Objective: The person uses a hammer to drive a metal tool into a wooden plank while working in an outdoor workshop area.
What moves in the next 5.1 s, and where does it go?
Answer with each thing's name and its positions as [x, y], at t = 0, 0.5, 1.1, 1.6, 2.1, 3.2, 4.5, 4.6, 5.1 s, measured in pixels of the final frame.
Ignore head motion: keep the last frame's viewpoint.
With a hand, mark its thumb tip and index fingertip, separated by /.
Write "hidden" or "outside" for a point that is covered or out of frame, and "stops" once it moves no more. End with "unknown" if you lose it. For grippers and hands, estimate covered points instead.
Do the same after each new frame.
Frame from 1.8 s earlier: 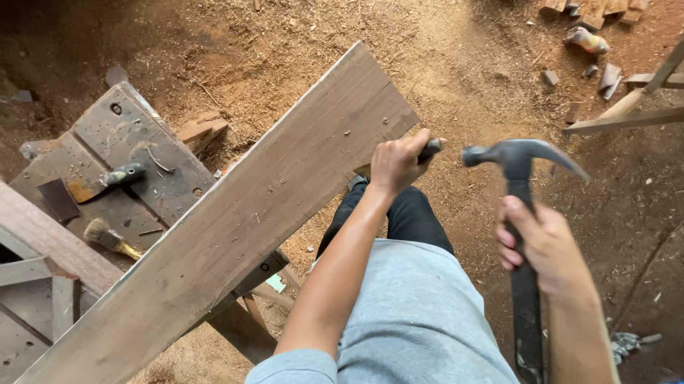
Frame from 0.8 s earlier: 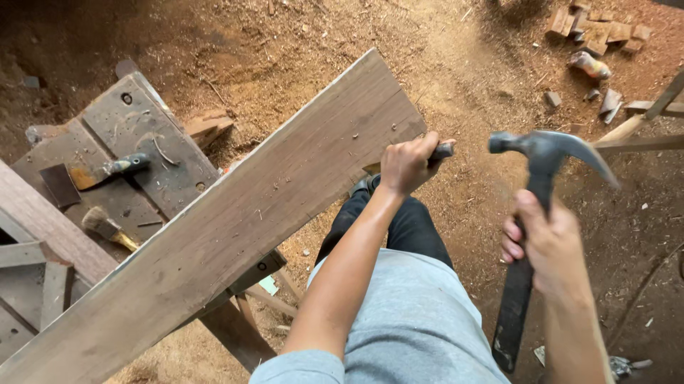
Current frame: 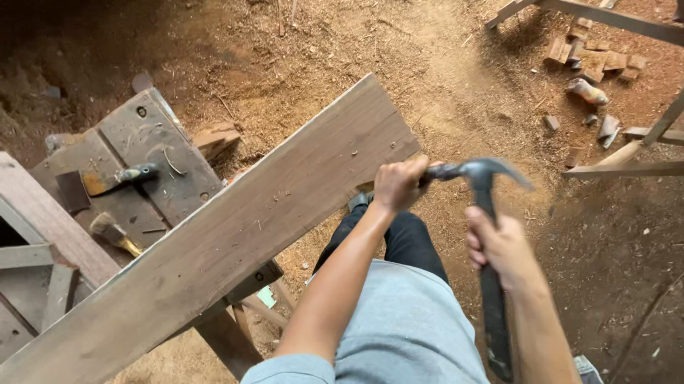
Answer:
claw hammer with black handle: [484, 206] [493, 214] [517, 208] [498, 209] [519, 201] [497, 220] [502, 233] [501, 227] [510, 228]
left hand: [433, 174]/[422, 175] [431, 171]/[420, 171] [427, 169]/[411, 172] [434, 164]/[419, 167] [432, 165]/[414, 172] [432, 170]/[421, 171] [451, 179]/[435, 178] stops
right hand: [483, 215]/[484, 231] [488, 218]/[489, 235] [504, 216]/[501, 232] [483, 215]/[482, 229] [491, 206]/[490, 224] [486, 226]/[480, 241] [496, 242]/[486, 255] [494, 241]/[487, 255] [498, 231]/[491, 245]

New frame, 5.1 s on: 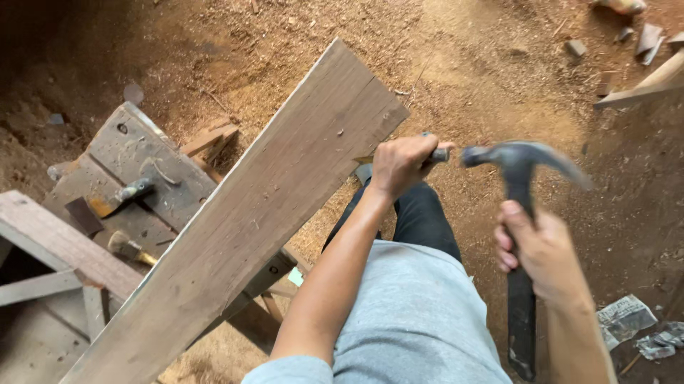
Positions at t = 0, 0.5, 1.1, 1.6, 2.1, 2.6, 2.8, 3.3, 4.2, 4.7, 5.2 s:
claw hammer with black handle: [518, 197] [523, 178] [513, 189] [510, 177] [479, 183] [497, 193] [497, 183] [475, 184] [531, 201] [518, 194] [525, 207]
metal chisel with dark handle: [404, 157] [399, 150] [397, 151] [395, 151] [386, 154] [384, 161] [382, 166] [380, 154] [393, 160] [399, 160] [410, 150]
left hand: [448, 147]/[431, 149] [442, 142]/[427, 141] [440, 136]/[421, 143] [429, 136]/[416, 141] [434, 146]/[417, 144] [425, 153]/[408, 152] [423, 159]/[406, 158] [425, 144]/[407, 145] [435, 157]/[420, 155] [442, 155]/[421, 154] [447, 142]/[441, 130]
right hand: [505, 202]/[500, 218] [498, 190]/[497, 207] [494, 195]/[493, 211] [487, 189]/[489, 205] [476, 193]/[483, 212] [485, 200]/[492, 220] [482, 190]/[489, 210] [476, 201]/[476, 212] [505, 209]/[501, 224] [498, 198]/[497, 213] [516, 221]/[508, 232]

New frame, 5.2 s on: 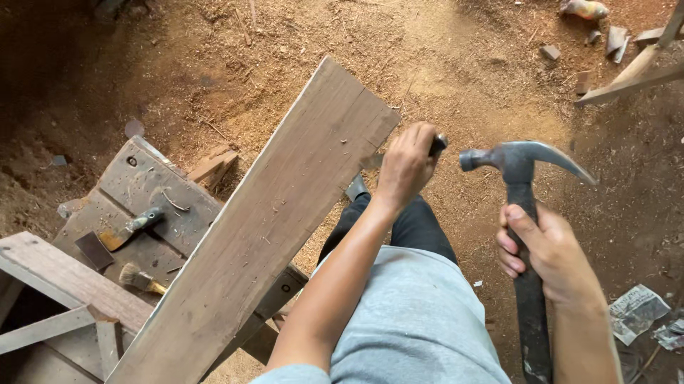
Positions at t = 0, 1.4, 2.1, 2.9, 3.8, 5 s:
claw hammer with black handle: [520, 199] [509, 182] [480, 195] [495, 216] [507, 214] [496, 204]
metal chisel with dark handle: [406, 154] [388, 167] [387, 167] [390, 174] [403, 166] [403, 166]
left hand: [441, 143]/[434, 132] [432, 143]/[408, 155] [432, 144]/[411, 150] [438, 164]/[417, 163] [454, 165]/[430, 164] [450, 165]/[434, 162]
right hand: [513, 213]/[507, 225] [492, 193]/[491, 208] [462, 192]/[466, 209] [485, 226]/[487, 242] [497, 226]/[492, 240] [486, 215]/[485, 227]

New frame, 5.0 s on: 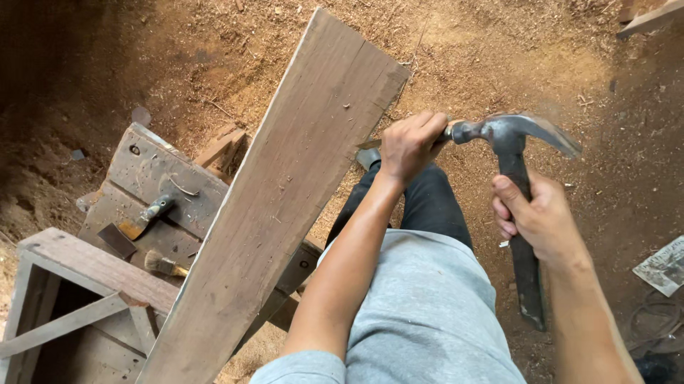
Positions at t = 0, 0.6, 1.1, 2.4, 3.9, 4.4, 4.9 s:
claw hammer with black handle: [514, 173] [541, 197] [497, 197] [504, 196] [508, 171] [522, 179] [530, 165]
metal chisel with dark handle: [407, 138] [409, 154] [408, 146] [401, 150] [403, 135] [403, 144] [399, 140]
left hand: [460, 132]/[442, 131] [462, 144]/[436, 149] [459, 141]/[442, 141] [450, 128]/[434, 135] [450, 118]/[431, 123] [453, 121]/[429, 131] [452, 121]/[428, 129]
right hand: [502, 186]/[502, 199] [503, 202]/[503, 206] [480, 214]/[488, 224] [492, 200]/[502, 218] [486, 188]/[497, 204] [500, 181]/[507, 202] [496, 173]/[505, 188]

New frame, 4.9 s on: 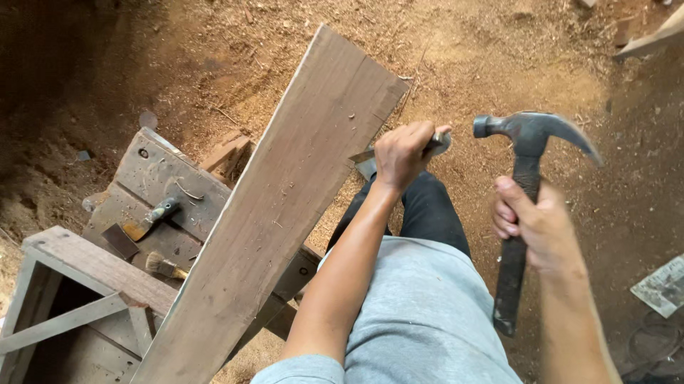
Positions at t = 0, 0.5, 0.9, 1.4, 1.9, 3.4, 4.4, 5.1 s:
claw hammer with black handle: [525, 176] [493, 171] [491, 178] [530, 163] [517, 157] [503, 169] [531, 197] [528, 157]
left hand: [451, 132]/[428, 139] [443, 125]/[432, 127] [439, 118]/[422, 129] [438, 117]/[422, 127] [435, 118]/[423, 126] [432, 123]/[416, 138] [437, 130]/[417, 143] [436, 118]/[415, 130]
right hand: [492, 183]/[501, 198] [486, 182]/[497, 197] [480, 187]/[492, 202] [493, 174]/[502, 193] [489, 169]/[501, 185] [482, 182]/[490, 197] [502, 208]/[513, 224] [498, 167]/[508, 182]

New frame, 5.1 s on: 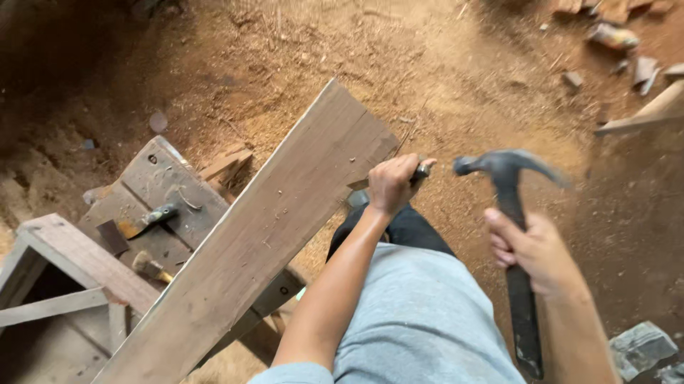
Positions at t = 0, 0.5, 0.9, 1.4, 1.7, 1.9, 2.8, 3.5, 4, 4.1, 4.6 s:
claw hammer with black handle: [510, 208] [519, 198] [492, 197] [491, 213] [482, 202] [522, 193] [475, 201] [467, 205] [472, 222] [496, 218] [508, 231]
metal chisel with dark handle: [391, 178] [399, 174] [406, 174] [399, 177] [398, 169] [398, 171] [393, 173] [386, 179] [385, 187] [394, 182] [397, 183]
left hand: [432, 164]/[413, 172] [439, 159]/[424, 163] [443, 159]/[429, 161] [443, 154]/[428, 160] [439, 155]/[424, 161] [437, 155]/[422, 161] [435, 156]/[421, 163] [426, 163]/[414, 168] [427, 171]/[413, 176] [433, 169]/[416, 175] [441, 174]/[421, 180]
right hand: [483, 214]/[492, 228] [488, 204]/[496, 218] [474, 202]/[484, 217] [477, 212]/[489, 228] [473, 212]/[484, 225] [484, 196]/[494, 214] [467, 206]/[479, 221] [453, 211]/[466, 224] [463, 225]/[473, 239] [473, 226]/[481, 240] [473, 234]/[480, 250]

